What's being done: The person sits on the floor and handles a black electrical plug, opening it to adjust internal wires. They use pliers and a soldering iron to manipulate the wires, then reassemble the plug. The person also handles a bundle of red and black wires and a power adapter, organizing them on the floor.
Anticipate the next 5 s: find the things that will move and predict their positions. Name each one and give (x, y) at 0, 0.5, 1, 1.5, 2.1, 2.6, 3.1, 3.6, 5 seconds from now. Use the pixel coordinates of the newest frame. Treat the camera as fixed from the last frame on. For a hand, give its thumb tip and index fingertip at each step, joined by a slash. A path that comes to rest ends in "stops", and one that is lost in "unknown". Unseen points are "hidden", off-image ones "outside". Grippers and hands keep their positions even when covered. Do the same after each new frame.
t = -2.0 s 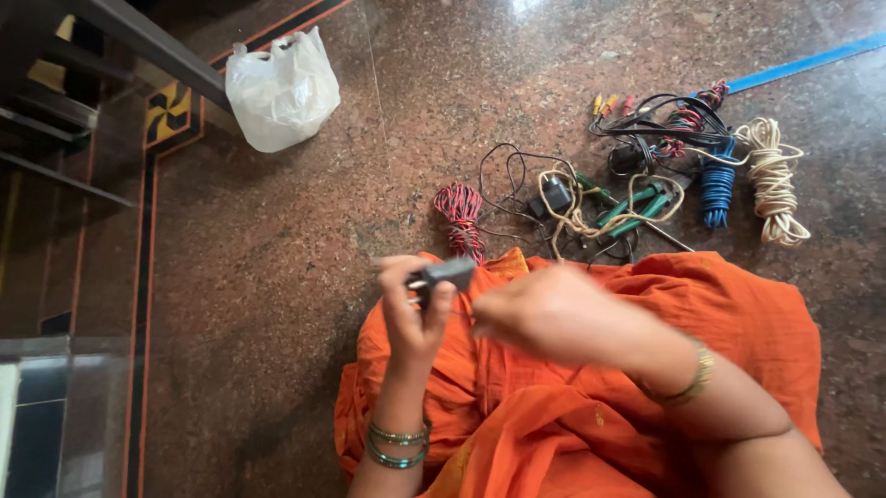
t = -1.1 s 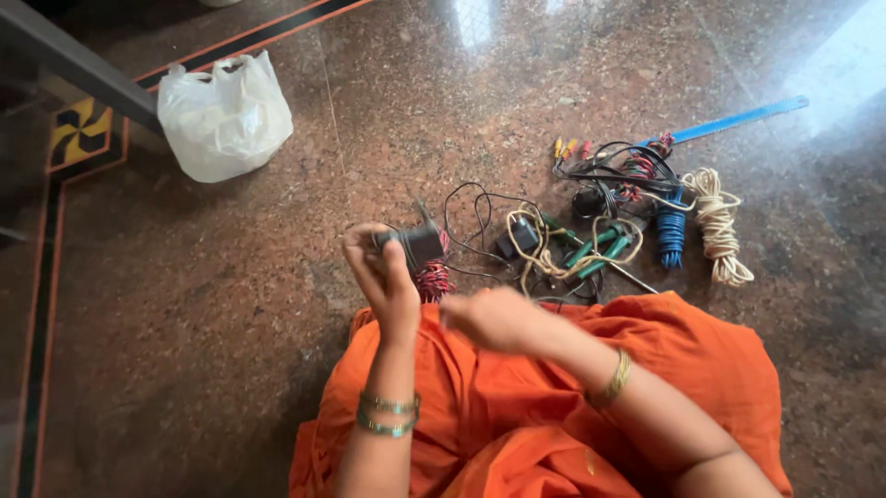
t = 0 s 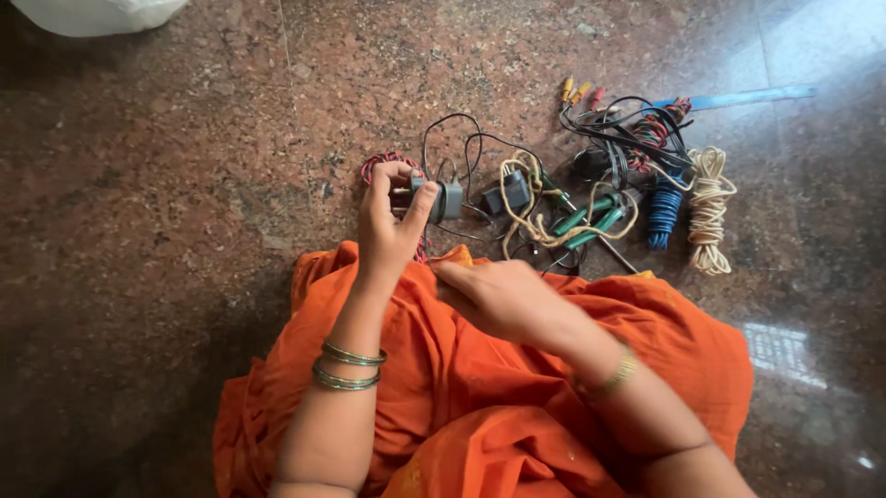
black plug adapter with wound cord: (436, 199) (439, 196) (439, 182) (473, 197) (476, 198) (489, 206) (495, 208) (487, 208) (472, 194)
left hand: (434, 186)/(416, 179) (428, 188)/(414, 173) (455, 197)/(419, 165) (484, 221)/(453, 191) (479, 221)/(485, 207) (493, 230)/(491, 214) (494, 235)/(472, 211) (492, 228)/(482, 188) (479, 217)/(461, 181)
right hand: (455, 291)/(464, 284) (448, 257)/(450, 248) (474, 253)/(470, 235) (502, 205)/(516, 200) (503, 200)/(520, 188) (517, 195)/(512, 163) (544, 177)/(529, 175) (519, 203)/(522, 187) (491, 205)/(490, 175)

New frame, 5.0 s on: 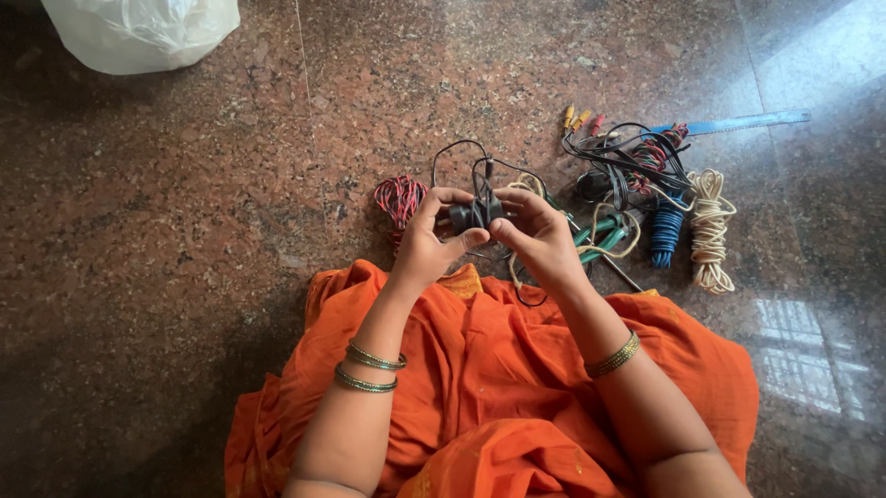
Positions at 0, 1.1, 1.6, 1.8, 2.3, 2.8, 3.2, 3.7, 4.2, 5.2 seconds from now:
black plug adapter with wound cord: (476, 213) (553, 163) (545, 163) stops
red and black wire bundle: (400, 208) (400, 208) (400, 208) (406, 231) (506, 209) (479, 222) (487, 199) (492, 213) (438, 213) (415, 213)
left hand: (484, 235)/(467, 201) (356, 166)/(358, 164) (360, 165)/(363, 163) (368, 167)/(374, 167) (396, 171)/(408, 179) (441, 203)/(489, 203) (445, 204)/(489, 204) (472, 218)/(471, 200) (385, 198)/(430, 200) (362, 203)/(373, 190)
right hand: (495, 224)/(493, 196) (558, 162)/(574, 151) (404, 273)/(407, 230) (406, 274)/(426, 224) (542, 227)/(529, 208) (508, 253)/(494, 236) (511, 248)/(522, 212) (515, 239)/(523, 234) (529, 244)/(520, 240) (465, 332)/(453, 331)

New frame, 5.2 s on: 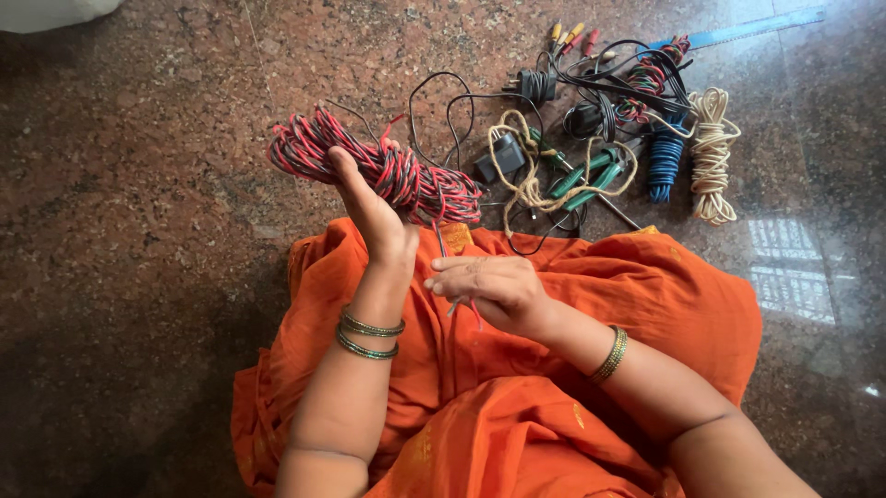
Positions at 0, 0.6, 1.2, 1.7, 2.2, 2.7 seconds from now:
red and black wire bundle: (381, 172) (415, 178) (450, 193) (472, 209) (547, 190) (531, 162)
left hand: (332, 156)/(346, 137) (370, 157)/(420, 147) (418, 162)/(463, 156) (452, 163)/(500, 186) (487, 215)/(536, 215) (487, 211)/(511, 181)
right hand: (457, 288)/(443, 289) (517, 213)/(504, 191) (484, 217)/(482, 183) (500, 226)/(510, 208) (572, 172)/(584, 170) (615, 141)/(612, 144)

